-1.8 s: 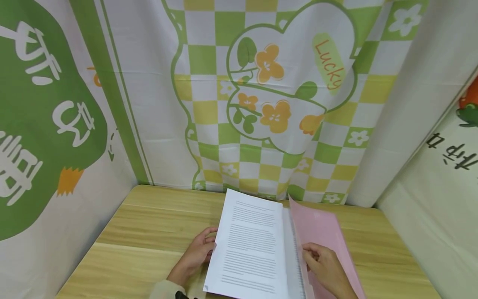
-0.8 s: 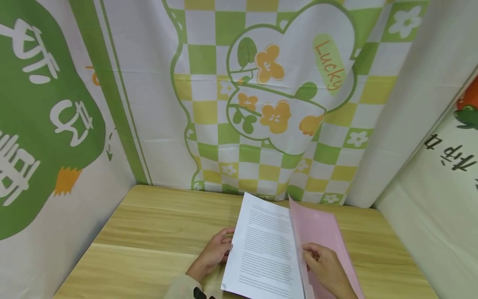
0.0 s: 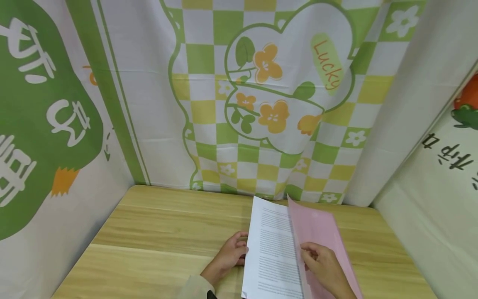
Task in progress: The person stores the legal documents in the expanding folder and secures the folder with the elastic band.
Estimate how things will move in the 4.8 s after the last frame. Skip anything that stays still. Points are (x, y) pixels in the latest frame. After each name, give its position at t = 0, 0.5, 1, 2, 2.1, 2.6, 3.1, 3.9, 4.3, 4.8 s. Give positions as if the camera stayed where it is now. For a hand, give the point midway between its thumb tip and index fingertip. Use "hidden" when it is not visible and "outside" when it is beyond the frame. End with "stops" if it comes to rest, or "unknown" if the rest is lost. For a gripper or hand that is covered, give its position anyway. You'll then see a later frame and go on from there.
right hand: (302, 247) (302, 248) (301, 247) (301, 248) (301, 247) (301, 248) (295, 254) (291, 257) stops

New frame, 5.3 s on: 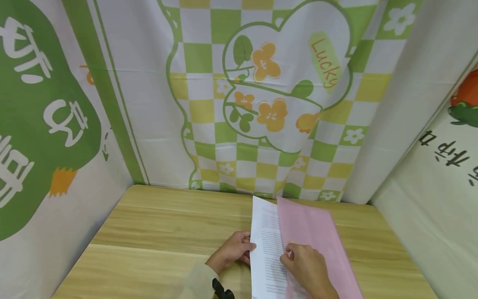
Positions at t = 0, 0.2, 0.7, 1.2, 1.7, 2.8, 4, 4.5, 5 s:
left hand: (262, 241) (258, 239) (254, 239) (263, 241) (271, 244) (270, 241) (270, 235) (266, 230) (266, 231)

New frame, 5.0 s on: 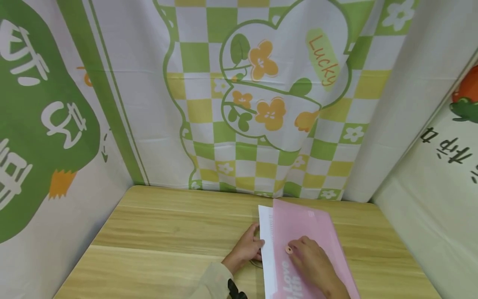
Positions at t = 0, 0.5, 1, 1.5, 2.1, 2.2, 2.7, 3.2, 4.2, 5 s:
left hand: (266, 230) (268, 233) (266, 235) (264, 236) (272, 237) (273, 238) (275, 248) (277, 261) (254, 250) (247, 262)

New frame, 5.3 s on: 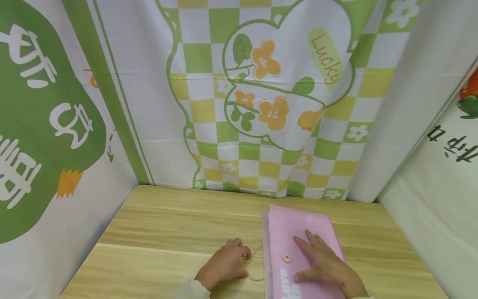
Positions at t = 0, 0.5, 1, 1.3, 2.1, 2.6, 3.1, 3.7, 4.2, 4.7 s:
thin elastic band loop: (252, 262) (257, 261) (269, 257) (278, 258) (282, 256) (284, 256) (286, 259) (284, 256) stops
left hand: (252, 265) (258, 261) (273, 253) (279, 258) (282, 257) (284, 256) (287, 257) (286, 258) (290, 259) (290, 260)

